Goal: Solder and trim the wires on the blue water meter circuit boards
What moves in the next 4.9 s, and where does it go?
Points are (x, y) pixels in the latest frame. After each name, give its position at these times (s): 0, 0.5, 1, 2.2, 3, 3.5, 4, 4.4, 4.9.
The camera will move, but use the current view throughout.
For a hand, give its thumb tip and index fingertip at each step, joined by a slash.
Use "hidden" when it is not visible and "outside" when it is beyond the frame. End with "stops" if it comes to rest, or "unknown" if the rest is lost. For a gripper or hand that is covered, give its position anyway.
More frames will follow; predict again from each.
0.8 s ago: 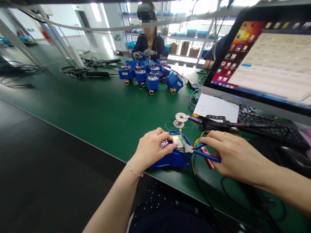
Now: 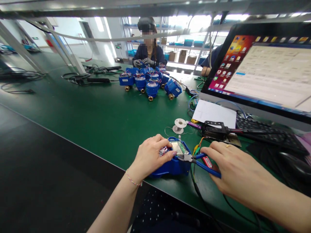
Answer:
blue-handled cutting pliers: (197, 160) (196, 160) (197, 161) (196, 161) (197, 160) (196, 161) (196, 162) (196, 164) (210, 162)
right hand: (208, 165)/(202, 154) (210, 163)/(202, 155) (212, 166)/(203, 155) (209, 168)/(202, 158) (211, 162)/(200, 153) (212, 168)/(200, 154) (217, 167)/(205, 161) (216, 164)/(205, 161) (216, 167)/(213, 155)

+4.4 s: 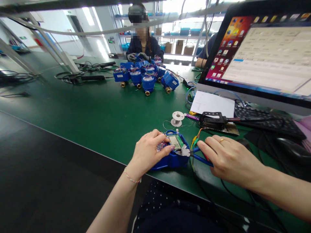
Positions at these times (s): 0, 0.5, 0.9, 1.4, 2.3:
blue water meter with exposed circuit board: (170, 152) (171, 153) (173, 158) (168, 151) (165, 140)
blue-handled cutting pliers: (194, 154) (208, 150) (204, 159) (238, 157) (267, 200)
left hand: (172, 146)/(168, 143) (172, 147)/(168, 143) (171, 154)/(171, 147) (159, 159)/(154, 143) (237, 183)/(227, 170)
right hand: (213, 153)/(202, 150) (213, 155)/(210, 144) (214, 162)/(210, 148) (251, 165)/(250, 149) (290, 210)/(280, 190)

